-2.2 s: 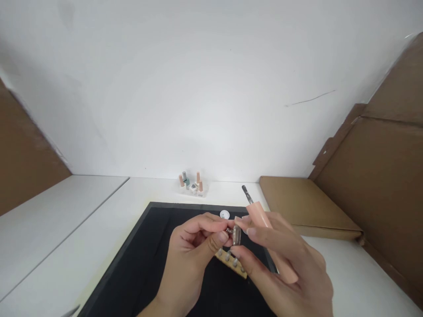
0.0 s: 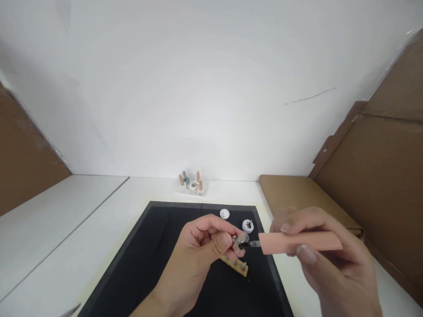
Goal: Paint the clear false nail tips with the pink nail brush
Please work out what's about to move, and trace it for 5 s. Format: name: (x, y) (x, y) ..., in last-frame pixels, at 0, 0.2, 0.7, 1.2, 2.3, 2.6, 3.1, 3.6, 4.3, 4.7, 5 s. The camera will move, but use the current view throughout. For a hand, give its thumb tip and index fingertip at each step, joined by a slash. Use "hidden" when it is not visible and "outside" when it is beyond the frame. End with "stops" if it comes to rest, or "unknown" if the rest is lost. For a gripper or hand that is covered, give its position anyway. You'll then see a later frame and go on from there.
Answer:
pink nail brush: (295, 242) (304, 239) (300, 247) (300, 251) (308, 256) (297, 238) (298, 243) (297, 240) (297, 242) (323, 242) (410, 257)
clear nail tip on metal stand: (239, 241) (235, 239) (236, 226) (230, 221) (229, 221) (231, 228) (228, 228) (232, 232) (225, 228) (216, 221) (222, 221)
left hand: (255, 233)/(253, 236) (250, 229)/(247, 232) (254, 228)/(241, 230) (248, 223)/(236, 226) (248, 222)/(236, 225) (248, 230)/(235, 232) (245, 229)/(232, 231) (248, 230)/(234, 232) (247, 224)/(229, 228) (241, 220)/(233, 211) (256, 224)/(253, 218)
right hand: (313, 242)/(301, 239) (317, 239)/(306, 235) (305, 252)/(292, 236) (303, 251)/(289, 240) (308, 248)/(294, 234) (310, 239)/(295, 224) (311, 241)/(295, 235) (312, 247)/(292, 226) (310, 247)/(291, 232) (343, 245)/(320, 235) outside

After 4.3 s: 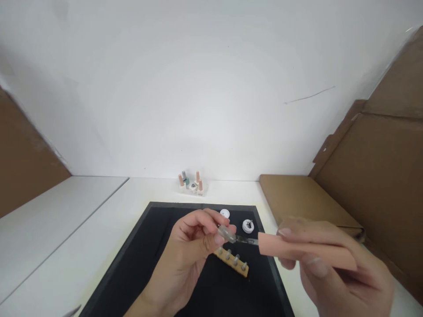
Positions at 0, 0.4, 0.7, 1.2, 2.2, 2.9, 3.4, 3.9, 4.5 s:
pink nail brush: (301, 250) (329, 251) outside outside outside outside outside outside (365, 270)
clear nail tip on metal stand: (226, 233) (218, 221) (219, 216) (206, 224) (212, 244) (210, 247) stops
left hand: (249, 231)/(230, 234) (243, 226)/(235, 216) (258, 229)/(255, 223) (224, 235)/(227, 232) (236, 250)/(236, 241) (230, 250)/(229, 240) (237, 275)/(242, 268) (242, 271)/(237, 263) (237, 267)/(234, 259)
right hand: (316, 256)/(295, 239) (350, 253)/(326, 243) outside unknown

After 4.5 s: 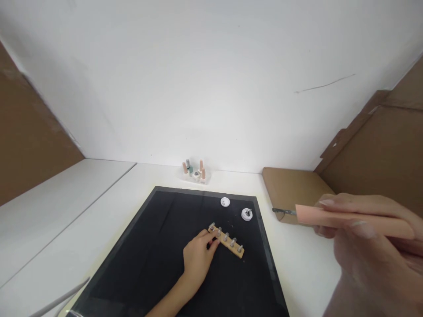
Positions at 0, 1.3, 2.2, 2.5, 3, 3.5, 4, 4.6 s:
pink nail brush: (348, 220) (305, 207) (252, 185) (209, 207) (203, 220) (204, 218) (204, 215) (215, 210)
left hand: (234, 240)/(231, 234) (231, 237)/(228, 231) (225, 240)/(223, 233) (219, 245)/(217, 237) (204, 250)/(204, 243) stops
right hand: (350, 217)/(342, 212) (314, 201)/(307, 200) (256, 191)/(247, 189) (211, 222)/(215, 213) (202, 236)/(206, 228) (204, 232)/(209, 225) (204, 230)/(208, 223) (216, 218)/(217, 214)

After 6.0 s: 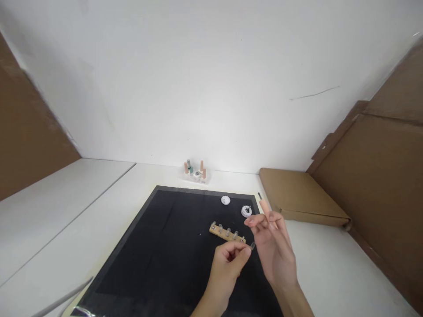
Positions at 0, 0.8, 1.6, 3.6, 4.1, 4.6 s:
pink nail brush: (267, 214) (267, 215) (276, 223) (259, 217) (263, 216) (266, 217)
clear nail tip on metal stand: (252, 247) (254, 251) (248, 250) (248, 233) stops
left hand: (270, 245)/(268, 253) (277, 245)/(270, 257) (268, 243)/(262, 256) (223, 207)/(221, 204) unknown
right hand: (284, 222)/(284, 224) (279, 222)/(280, 227) (274, 236)/(285, 236) (259, 227)/(261, 224) (264, 227)/(265, 224) (267, 223)/(267, 222)

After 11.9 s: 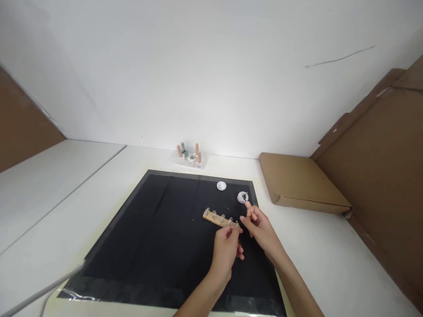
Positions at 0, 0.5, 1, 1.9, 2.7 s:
pink nail brush: (250, 209) (249, 206) (250, 207) (249, 202) (250, 199)
clear nail tip on metal stand: (239, 226) (239, 226) (244, 224) (251, 218) (240, 216)
wooden nail tip holder: (221, 221) (221, 221) (225, 220) (229, 216) (221, 219)
right hand: (254, 214)/(252, 210) (252, 215)/(252, 211) (253, 227)/(253, 218) (257, 222)/(258, 218) (252, 216)/(251, 208)

